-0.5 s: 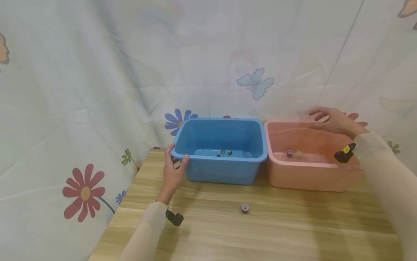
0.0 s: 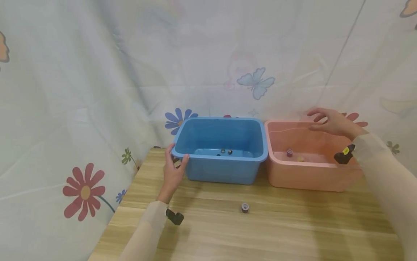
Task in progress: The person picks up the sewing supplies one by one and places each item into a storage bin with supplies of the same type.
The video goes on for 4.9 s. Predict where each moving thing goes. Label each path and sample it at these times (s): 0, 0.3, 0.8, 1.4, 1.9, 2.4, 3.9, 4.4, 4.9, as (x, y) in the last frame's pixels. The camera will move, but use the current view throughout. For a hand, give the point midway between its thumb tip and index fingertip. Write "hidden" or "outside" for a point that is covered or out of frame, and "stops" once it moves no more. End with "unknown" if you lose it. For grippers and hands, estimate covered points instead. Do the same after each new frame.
right hand: (299, 123) (298, 122) (297, 123) (297, 128) (293, 138) (288, 148) (256, 179) (244, 192) (240, 200)

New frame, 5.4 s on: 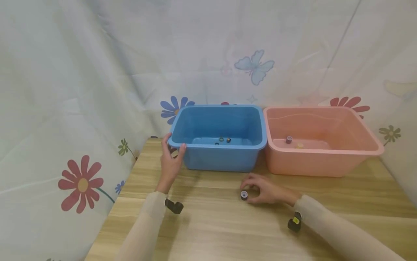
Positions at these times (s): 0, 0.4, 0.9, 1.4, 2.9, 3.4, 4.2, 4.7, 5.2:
dark purple thread spool: (244, 195) (245, 196) (244, 196) (246, 187) (260, 164) (267, 143) (284, 113) (293, 105) (306, 103)
right hand: (239, 194) (240, 196) (239, 196) (241, 188) (255, 165) (268, 144) (277, 117) (285, 110) (297, 108)

